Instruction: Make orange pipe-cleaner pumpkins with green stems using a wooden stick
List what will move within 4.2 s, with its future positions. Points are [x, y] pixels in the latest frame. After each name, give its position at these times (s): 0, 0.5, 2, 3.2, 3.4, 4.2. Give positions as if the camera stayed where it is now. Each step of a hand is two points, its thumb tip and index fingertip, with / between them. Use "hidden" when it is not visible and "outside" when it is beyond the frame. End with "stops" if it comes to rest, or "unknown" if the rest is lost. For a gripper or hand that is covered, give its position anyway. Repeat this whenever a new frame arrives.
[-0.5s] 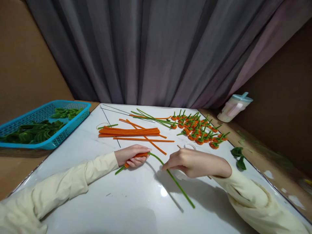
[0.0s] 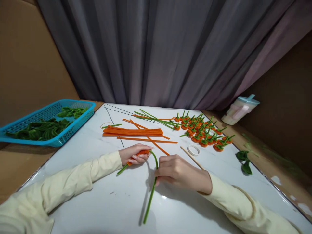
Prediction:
left hand: [155, 147]/[147, 154] [157, 151]/[147, 156] [155, 153]/[153, 167] [155, 143]/[153, 151] [154, 147]/[151, 154] [156, 149]/[151, 156]
right hand: [155, 180]/[156, 182] [145, 186]/[151, 185] [153, 181]/[158, 182] [142, 193]/[155, 179] [148, 179]/[160, 170] [155, 180]/[167, 174]

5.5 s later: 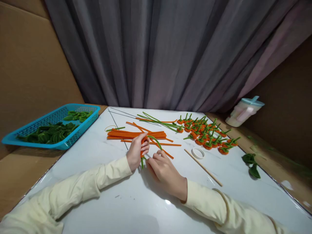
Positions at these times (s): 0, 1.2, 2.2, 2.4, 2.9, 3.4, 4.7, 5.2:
green pipe cleaner with orange coil: [147, 137] [150, 141] [147, 144] [148, 144] [156, 146] [150, 147] stops
left hand: [149, 131]/[148, 141] [155, 146]/[150, 151] [153, 145]/[149, 151] [153, 145]/[150, 152] [160, 150]/[155, 158] [157, 156]/[157, 158] [157, 153]/[156, 156] [155, 147]/[153, 161]
right hand: [149, 162]/[149, 170] [168, 156]/[161, 154] [168, 157]/[163, 157] [167, 158]/[162, 159] [166, 159]/[161, 160] [165, 166]/[161, 166] [165, 162]/[160, 162] [163, 162]/[159, 163]

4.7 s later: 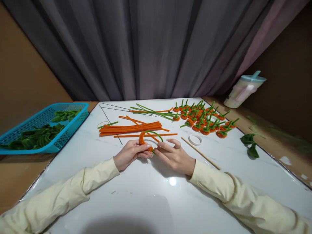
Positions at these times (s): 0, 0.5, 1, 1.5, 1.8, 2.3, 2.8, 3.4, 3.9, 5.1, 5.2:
left hand: [151, 145]/[151, 147] [149, 139]/[148, 153] [148, 139]/[148, 149] [155, 150]/[154, 149] [153, 145]/[149, 148] [153, 144]/[151, 146] [150, 140]/[150, 144] [152, 140]/[151, 145] [148, 138]/[145, 145] [146, 139]/[149, 143] [147, 139]/[150, 143]

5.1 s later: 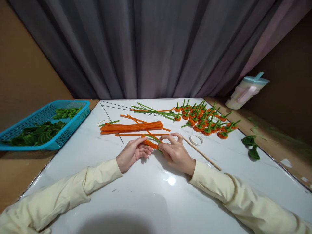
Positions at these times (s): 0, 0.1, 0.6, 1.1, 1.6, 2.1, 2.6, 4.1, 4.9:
left hand: [147, 138]/[150, 142] [148, 138]/[151, 142] [154, 142]/[151, 143] [156, 143]/[153, 144] [151, 139]/[150, 143] [155, 144]/[153, 144] [153, 140]/[149, 147] [150, 135]/[149, 142] [157, 147]/[154, 150]

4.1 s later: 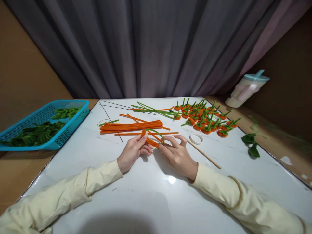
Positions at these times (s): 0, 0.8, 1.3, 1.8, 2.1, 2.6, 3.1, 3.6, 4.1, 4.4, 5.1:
left hand: [150, 134]/[149, 141] [158, 147]/[155, 149] [157, 146]/[155, 148] [150, 136]/[149, 147] [150, 136]/[151, 144] [148, 134]/[151, 142] [149, 134]/[152, 143] [150, 133]/[151, 140] [149, 135]/[152, 141] stops

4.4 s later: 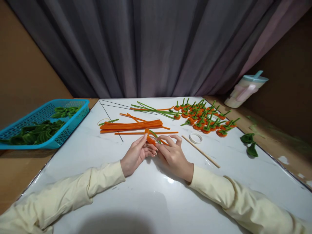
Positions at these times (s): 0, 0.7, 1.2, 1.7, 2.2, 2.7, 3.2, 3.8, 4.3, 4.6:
left hand: [149, 135]/[152, 141] [149, 133]/[153, 142] [150, 135]/[153, 142] [152, 140]/[154, 141] [150, 136]/[150, 145] [150, 135]/[148, 142] [149, 135]/[149, 142] [149, 136]/[151, 141] [148, 137]/[151, 140] [151, 137]/[151, 142]

